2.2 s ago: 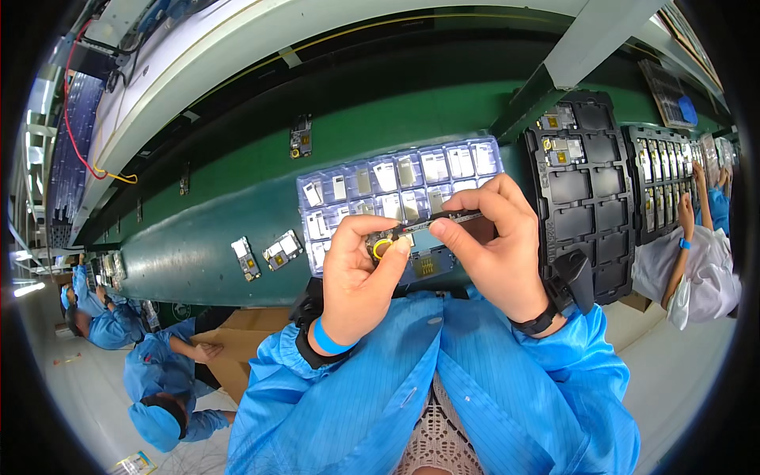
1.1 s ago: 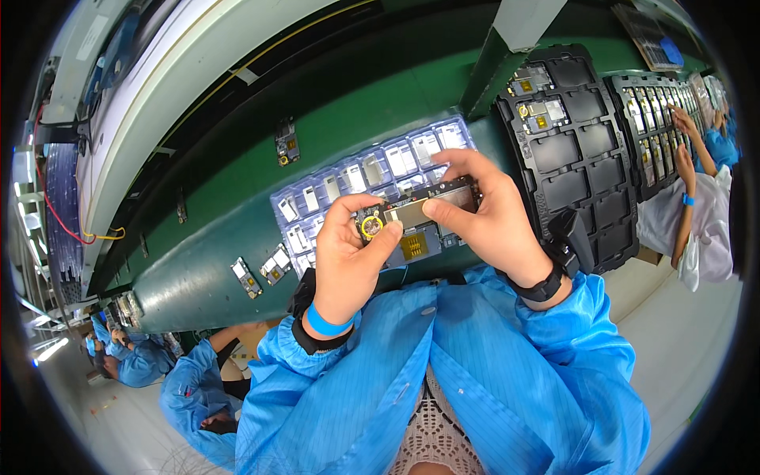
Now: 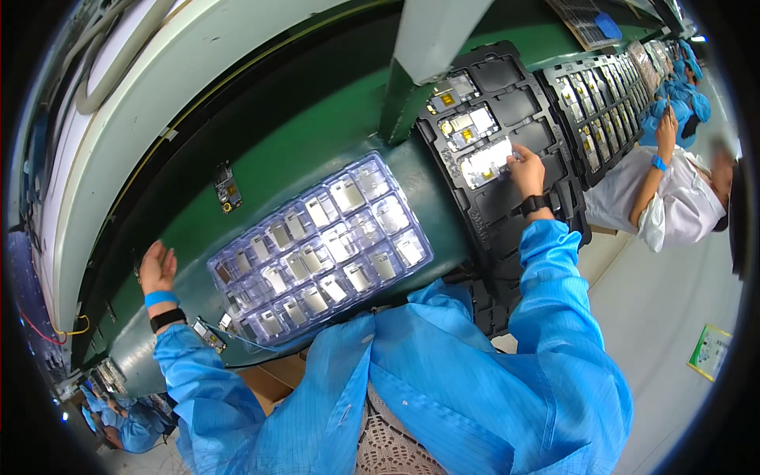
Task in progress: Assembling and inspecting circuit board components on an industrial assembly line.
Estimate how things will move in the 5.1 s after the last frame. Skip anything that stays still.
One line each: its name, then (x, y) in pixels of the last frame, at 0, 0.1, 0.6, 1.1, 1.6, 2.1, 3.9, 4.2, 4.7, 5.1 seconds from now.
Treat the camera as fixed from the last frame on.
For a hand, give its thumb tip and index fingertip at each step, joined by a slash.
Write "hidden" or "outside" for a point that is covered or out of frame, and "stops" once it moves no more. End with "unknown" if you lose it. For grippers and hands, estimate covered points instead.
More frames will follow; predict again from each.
circuit board with yellow ring: (227, 188) (227, 188) (227, 188) (274, 172) (267, 235) (236, 263) (326, 291) (327, 290) (321, 295) (317, 298)
small metal shield cover: hidden hidden hidden hidden hidden (313, 252) (288, 324) (291, 322) (286, 327) (282, 334)
left hand: (155, 243)/(157, 239) (185, 237)/(185, 232) (266, 278)/(221, 264) (273, 275)/(223, 264) (225, 283)/(202, 264) (201, 326)/(187, 308) (281, 351)/(260, 315) (282, 350)/(261, 314) (279, 344)/(259, 322) (276, 340)/(258, 329)
right hand: (506, 159)/(514, 145) (506, 165)/(518, 146) (259, 163)/(261, 139) (263, 173)/(254, 149) (248, 209)/(253, 220) (318, 256)/(325, 247) (295, 317)/(295, 306) (298, 314)/(299, 304) (293, 316)/(295, 303) (296, 317)/(293, 311)

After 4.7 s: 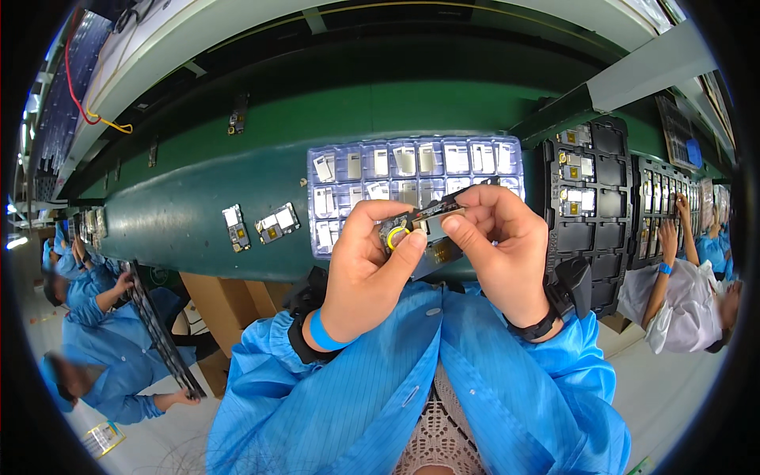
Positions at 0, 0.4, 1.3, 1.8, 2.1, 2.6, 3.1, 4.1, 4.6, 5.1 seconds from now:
circuit board with yellow ring: (433, 228) (433, 226) (440, 228) (441, 242) (446, 241) (478, 235) (580, 240) (576, 233) stops
circuit board with yellow ring: (237, 116) (237, 116) (237, 116) (237, 116) (237, 116) (237, 116) (237, 116) (285, 106) (298, 103) (271, 103)
small metal shield cover: (437, 226) (434, 229) (432, 230) (436, 240) (443, 231) (475, 228) (571, 236) hidden hidden hidden
left hand: (418, 241)/(408, 209) (417, 235)/(404, 215) (416, 237)/(404, 214) (418, 241)/(408, 221) (424, 235)/(413, 209) (460, 237)/(452, 208) (367, 169)/(362, 149) (281, 115)/(275, 111) (292, 108)/(281, 115) (259, 102)/(256, 106)
right hand: (452, 218)/(459, 207) (462, 218)/(469, 209) (460, 221)/(486, 195) (457, 230)/(476, 211) (466, 230)/(476, 205) (500, 228)/(519, 197) (592, 240)/(597, 231) (571, 309)/(567, 329) (561, 311)/(550, 332) (559, 305)/(550, 326)

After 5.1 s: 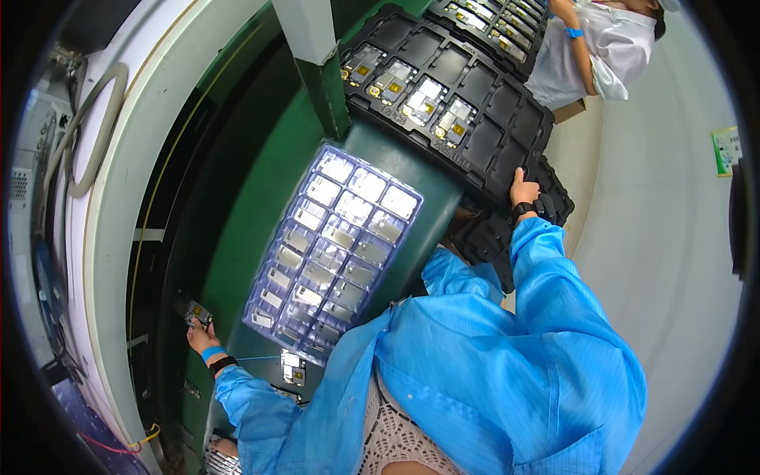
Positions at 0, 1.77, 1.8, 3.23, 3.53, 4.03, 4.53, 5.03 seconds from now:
circuit board with yellow ring: (195, 312) (277, 321) (277, 318) (334, 314) (333, 313) (332, 309) (333, 308) (336, 314)
small metal shield cover: hidden (372, 253) (371, 253) (331, 308) (329, 306) (330, 301) (334, 312) (332, 317)
left hand: (191, 316)/(193, 320) (291, 358)/(254, 355) (292, 356)/(254, 354) (356, 331)/(305, 317) (353, 329)/(302, 316) (353, 324)/(302, 311) (333, 327)/(307, 323) (332, 327)/(306, 326)
right hand: (516, 169)/(531, 186) (377, 257)/(375, 247) (376, 258)/(375, 249) (327, 292)/(329, 283) (326, 290)/(327, 281) (327, 285)/(327, 278) (335, 295)/(335, 285) (336, 299)/(326, 280)

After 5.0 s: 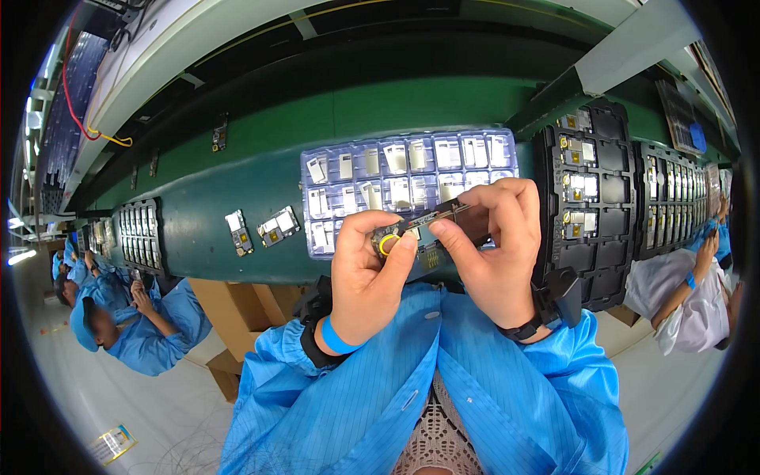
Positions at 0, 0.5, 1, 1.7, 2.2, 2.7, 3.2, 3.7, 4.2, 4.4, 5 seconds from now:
circuit board with yellow ring: (427, 235) (431, 230) (428, 218) (430, 235) (435, 244) (438, 247) (466, 238) (581, 236) (576, 259) stops
circuit board with yellow ring: (220, 134) (220, 134) (220, 134) (220, 134) (220, 134) (220, 134) (220, 134) (220, 134) (220, 134) (220, 134) (272, 113)
small metal shield cover: (424, 234) (425, 227) (424, 224) (426, 235) (428, 240) (430, 241) (459, 233) (567, 230) (565, 254) hidden hidden
left hand: (410, 240)/(393, 216) (406, 231)/(387, 209) (406, 235)/(385, 218) (408, 246)/(390, 225) (407, 248)/(391, 230) (411, 243)/(398, 225) (443, 241)/(429, 213) (443, 212)/(434, 182) (241, 170)/(240, 160) (213, 180)/(212, 173) (277, 127)/(266, 136)
right hand: (444, 226)/(462, 207) (459, 230)/(473, 207) (449, 228)/(456, 208) (451, 225)/(461, 218) (453, 229)/(473, 200) (453, 229)/(467, 206) (477, 233)/(493, 206) (593, 236)/(592, 226) (583, 261)/(595, 254) (579, 262)/(602, 258) (587, 279)/(598, 277)

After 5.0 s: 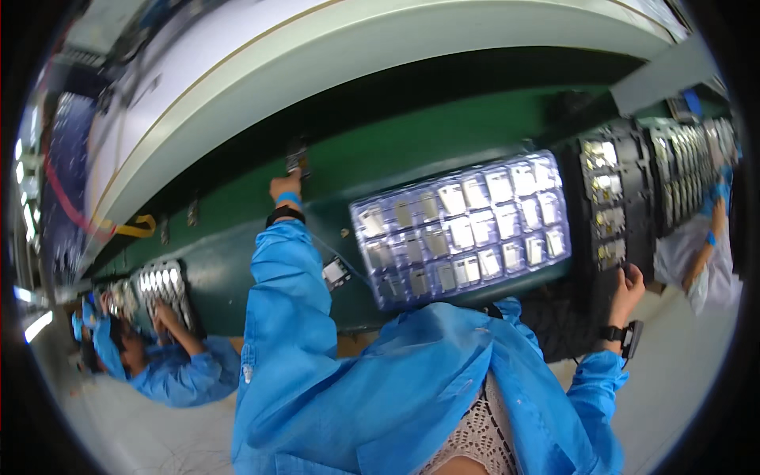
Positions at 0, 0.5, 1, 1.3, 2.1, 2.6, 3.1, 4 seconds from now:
circuit board with yellow ring: (298, 160) (296, 157) (285, 188) (424, 233) (520, 293) (522, 293) (522, 288) (523, 283)
small metal shield cover: hidden (534, 255) (545, 250) (587, 215) (524, 289) (523, 287) stops
left hand: (296, 169)/(284, 179) (289, 162)/(282, 166) (270, 221)/(267, 202) (407, 274)/(389, 235) (509, 311)/(502, 271) (510, 310)/(505, 271) (512, 305)/(507, 268) (513, 300)/(505, 269)
right hand: (621, 270)/(630, 266) (542, 259)/(552, 256) (550, 246)/(557, 241) (592, 228)/(588, 207) (538, 281)/(539, 273) (539, 277)/(539, 271) unknown

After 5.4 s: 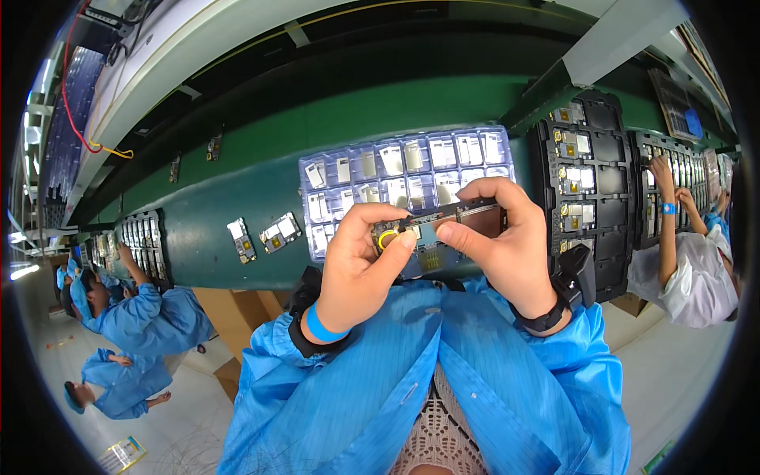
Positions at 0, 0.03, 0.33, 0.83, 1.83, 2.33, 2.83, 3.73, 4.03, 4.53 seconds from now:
circuit board with yellow ring: (435, 236) (435, 237) (441, 243) (456, 237) (584, 283) (572, 283) (572, 283) (572, 283) (572, 283) hidden
circuit board with yellow ring: (214, 146) (214, 146) (214, 146) (214, 146) (214, 146) (214, 146) (251, 138) (234, 139) (310, 185) (381, 233)
small metal shield cover: (429, 233) (429, 234) (432, 240) (445, 232) (564, 279) hidden hidden hidden hidden hidden
small metal shield cover: hidden hidden hidden hidden hidden hidden hidden (506, 221) (500, 194) (392, 223)
left hand: (409, 241)/(402, 215) (409, 242)/(402, 215) (415, 249)/(406, 222) (427, 241)/(419, 214) (308, 165)/(314, 148) (199, 172)/(200, 167) (255, 147)/(242, 154) (219, 157)/(219, 151) (275, 211)/(271, 186) (364, 256)/(357, 210)
right hand: (446, 230)/(467, 194) (446, 231)/(463, 198) (450, 234)/(468, 211) (459, 232)/(476, 207) (581, 282)/(585, 276) (598, 284)/(610, 288) (605, 270)/(617, 267) (504, 231)/(515, 226) (509, 202)/(511, 198) (408, 223)/(408, 210)

